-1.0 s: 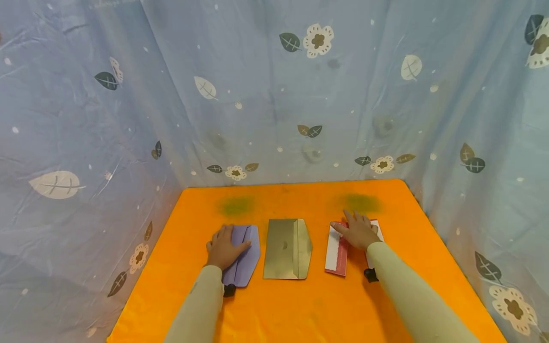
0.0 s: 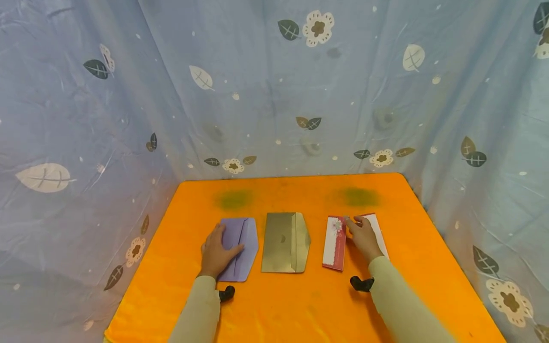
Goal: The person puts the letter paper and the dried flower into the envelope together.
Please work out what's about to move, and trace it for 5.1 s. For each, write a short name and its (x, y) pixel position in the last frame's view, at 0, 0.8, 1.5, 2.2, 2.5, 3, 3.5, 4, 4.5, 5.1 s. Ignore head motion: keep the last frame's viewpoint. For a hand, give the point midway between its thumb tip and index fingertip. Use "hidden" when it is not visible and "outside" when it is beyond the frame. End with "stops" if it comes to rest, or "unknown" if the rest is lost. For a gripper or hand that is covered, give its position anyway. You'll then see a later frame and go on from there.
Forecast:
red and white letter paper with bow: (335, 243) (334, 245) (331, 242) (307, 235) (293, 235) (276, 238) (263, 244) (255, 244) (247, 246) (242, 251)
right hand: (353, 218) (345, 239) (344, 236) (318, 232) (305, 232) (287, 235) (274, 240) (266, 240) (258, 242) (251, 247)

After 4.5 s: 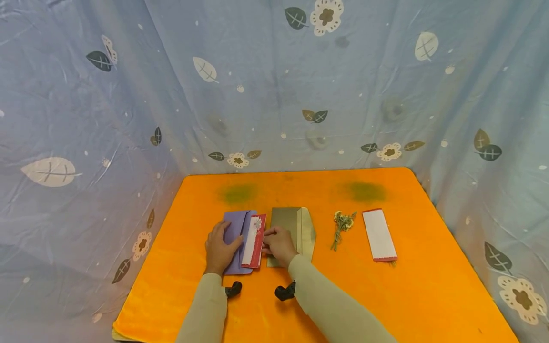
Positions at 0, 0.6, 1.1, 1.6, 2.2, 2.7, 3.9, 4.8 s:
right hand: (264, 237) (257, 242) (250, 249) (247, 253) (243, 252) (241, 254) (240, 255) (246, 254)

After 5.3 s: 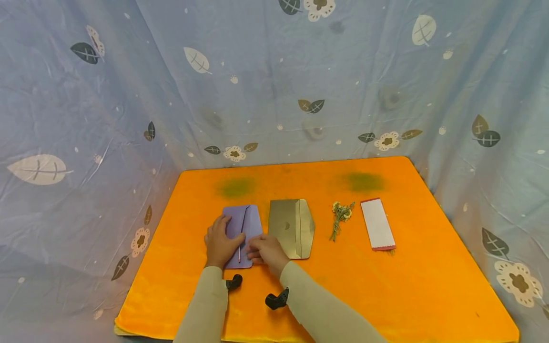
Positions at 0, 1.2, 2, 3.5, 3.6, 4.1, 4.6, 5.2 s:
dried flower sprig: (340, 216) (340, 216) (340, 216) (340, 216) (334, 212) (332, 212) (328, 205) (293, 210)
right hand: (249, 244) (275, 224) (310, 216) (350, 210) (347, 209) (339, 207) (340, 202) (302, 209)

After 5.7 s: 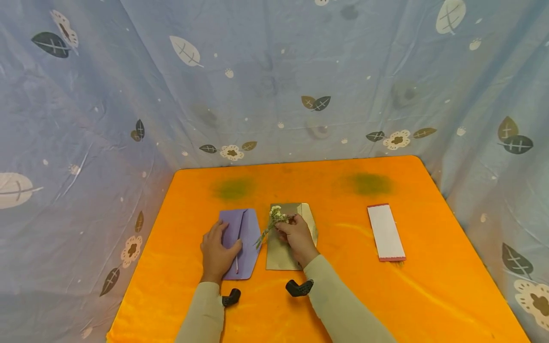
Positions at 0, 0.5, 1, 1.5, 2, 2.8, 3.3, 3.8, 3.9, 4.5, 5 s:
dried flower sprig: (272, 222) (266, 228) (256, 233) (250, 236) (245, 238) (243, 235) (240, 233) (236, 229) (235, 229) hidden hidden
right hand: (281, 221) (273, 226) (263, 232) (256, 236) (254, 237) (239, 244) (236, 242) (234, 234) (234, 232) (243, 235) (247, 238)

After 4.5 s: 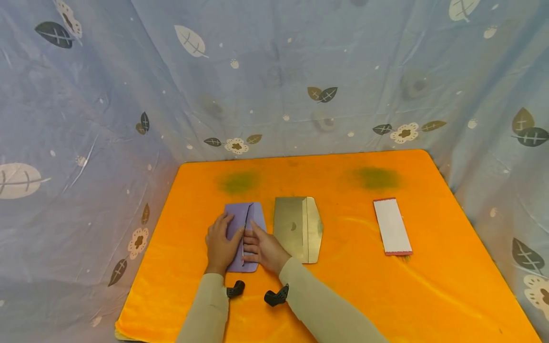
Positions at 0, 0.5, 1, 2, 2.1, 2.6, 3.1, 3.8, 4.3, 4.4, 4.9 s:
left hand: (238, 223) (239, 223) (240, 223) (240, 223) (240, 223) (238, 224) (236, 227) (291, 219) (302, 222) stops
right hand: (247, 229) (251, 232) (268, 231) (321, 225) (327, 225) (351, 227) (360, 232) stops

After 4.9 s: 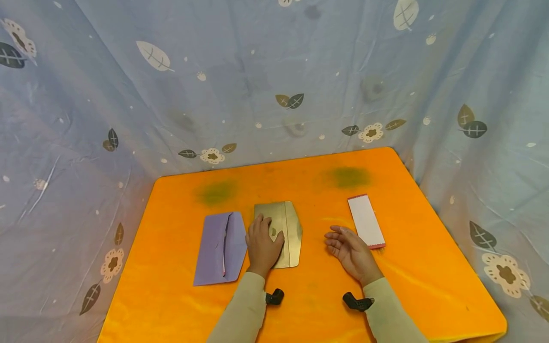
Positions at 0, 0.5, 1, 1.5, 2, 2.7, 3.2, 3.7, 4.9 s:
right hand: (339, 229) (339, 229) (339, 229) (339, 229) (341, 229) (375, 220) (391, 222) (382, 225) (369, 224)

